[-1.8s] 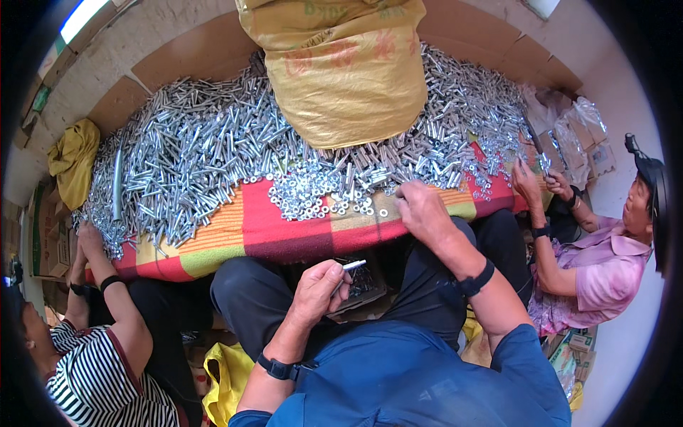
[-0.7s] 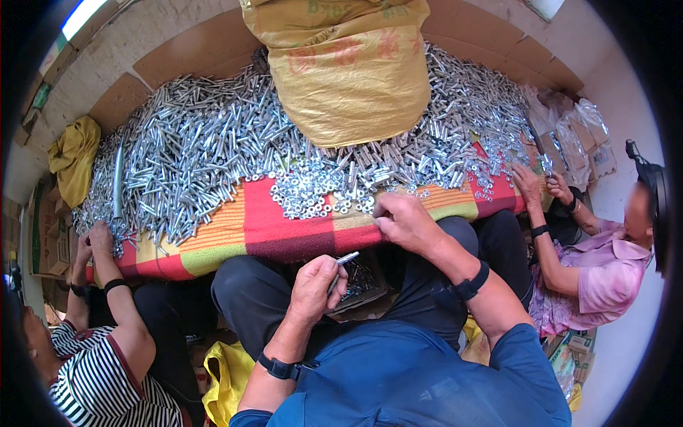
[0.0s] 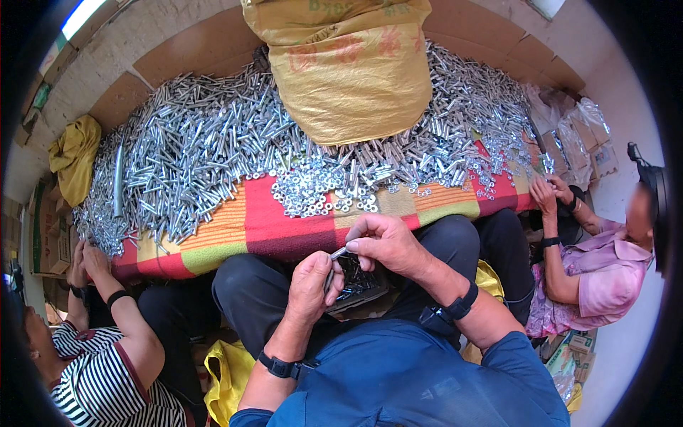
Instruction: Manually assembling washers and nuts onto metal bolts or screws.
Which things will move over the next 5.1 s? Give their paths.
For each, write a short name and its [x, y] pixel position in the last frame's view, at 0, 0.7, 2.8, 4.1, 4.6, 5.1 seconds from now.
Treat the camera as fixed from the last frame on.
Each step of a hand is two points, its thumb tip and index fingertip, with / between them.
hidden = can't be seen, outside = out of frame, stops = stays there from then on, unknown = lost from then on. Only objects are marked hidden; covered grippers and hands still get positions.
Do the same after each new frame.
left hand: [323, 254]/[338, 269] [325, 252]/[338, 268] [330, 256]/[341, 270] [348, 264]/[353, 280] [344, 263]/[350, 277] unknown
right hand: [351, 245]/[350, 244] [356, 217]/[361, 207] [354, 247]/[360, 249] [374, 225]/[379, 225] [395, 173]/[399, 165] [392, 180]/[400, 173]

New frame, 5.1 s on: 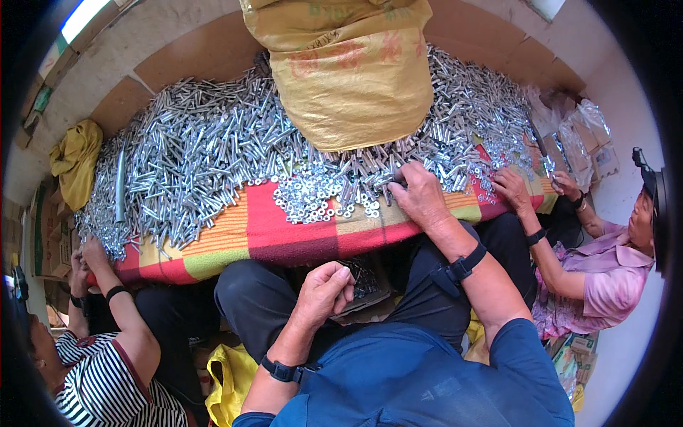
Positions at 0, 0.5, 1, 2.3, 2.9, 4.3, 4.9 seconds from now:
right hand: [393, 185]/[401, 178] [395, 185]/[402, 181] [402, 186]/[406, 184] [350, 266]/[344, 254] [350, 268]/[349, 263] [352, 272]/[341, 257] [353, 265]/[347, 255]

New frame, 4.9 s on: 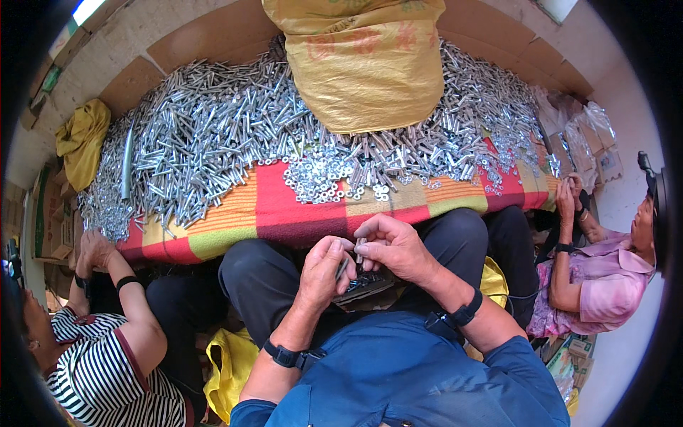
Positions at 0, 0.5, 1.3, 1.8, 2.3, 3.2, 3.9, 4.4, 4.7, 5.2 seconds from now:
silver metal bolt: [341, 268] [343, 269] [344, 268] [346, 264] [351, 268] [364, 276] [360, 291] [381, 275] [369, 272] [361, 260]
short metal sleeve: [361, 251] [351, 259] [354, 256] [355, 254] [356, 262] hidden [373, 284] [386, 274] hidden hidden
left hand: [338, 241]/[352, 248] [340, 241]/[354, 251] [341, 242]/[355, 251] [342, 242]/[356, 251] [348, 247]/[359, 258] [364, 262]/[364, 269] [352, 260]/[362, 274] [366, 269]/[370, 288] [359, 263]/[364, 285] [346, 258]/[351, 276]
right hand: [362, 247]/[356, 237] [354, 252]/[352, 248] [356, 253]/[357, 252] [364, 247]/[364, 246] [366, 253]/[365, 253] [378, 269]/[376, 268] [384, 277]/[381, 276] [398, 268]/[396, 267] [381, 270]/[380, 267] [396, 213]/[397, 210]

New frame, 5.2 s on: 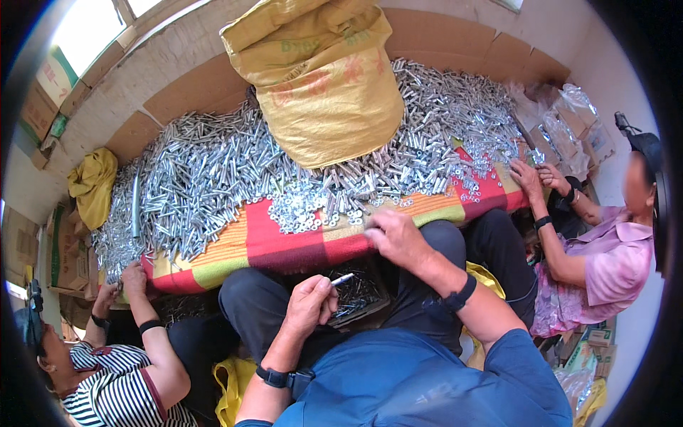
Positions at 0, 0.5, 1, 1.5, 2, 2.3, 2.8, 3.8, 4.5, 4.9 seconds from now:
silver metal bolt: [341, 280] [334, 274] [335, 274] [335, 273] [335, 274] [335, 274] [331, 274] stops
small metal washer: hidden [357, 220] [357, 220] [357, 220] [357, 224] [351, 238] [336, 269] stops
right hand: [370, 233]/[371, 231] [380, 206]/[385, 204] [377, 211]/[382, 210] [364, 221]/[367, 217] [363, 227]/[363, 223] [359, 228]/[359, 224] [337, 261]/[335, 261] [342, 258]/[340, 257] [342, 262]/[340, 264] [337, 263]/[334, 265]

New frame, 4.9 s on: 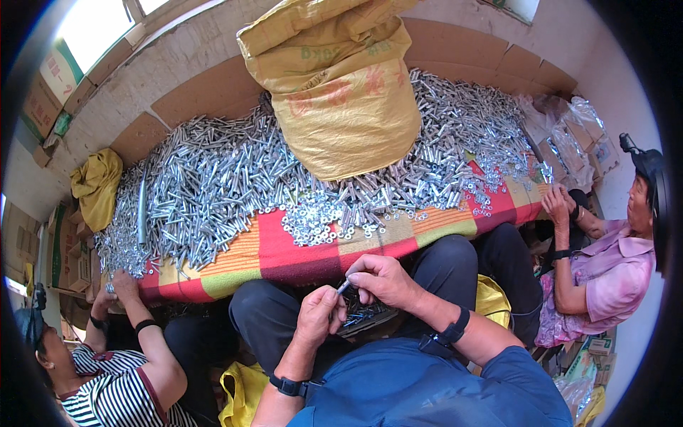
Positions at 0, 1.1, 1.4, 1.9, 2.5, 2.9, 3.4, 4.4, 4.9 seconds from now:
silver metal bolt: [344, 286] [339, 280] [339, 280] [339, 280] [344, 282] [342, 282] [339, 283] [284, 290] hidden
right hand: [353, 277]/[349, 279] [354, 266]/[354, 272] [353, 268]/[353, 271] [353, 260]/[357, 265] [354, 260]/[360, 265] [350, 259]/[357, 264] [348, 260]/[358, 264] [354, 259]/[357, 250] [441, 235]/[448, 221]

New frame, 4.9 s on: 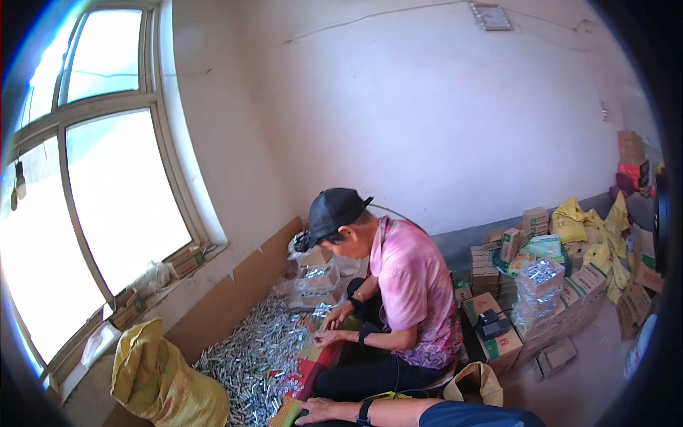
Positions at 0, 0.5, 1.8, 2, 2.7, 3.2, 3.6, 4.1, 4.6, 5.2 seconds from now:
right hand: [296, 421]/[299, 408] [298, 420]/[299, 418] outside/[290, 421] outside outside outside outside outside outside outside

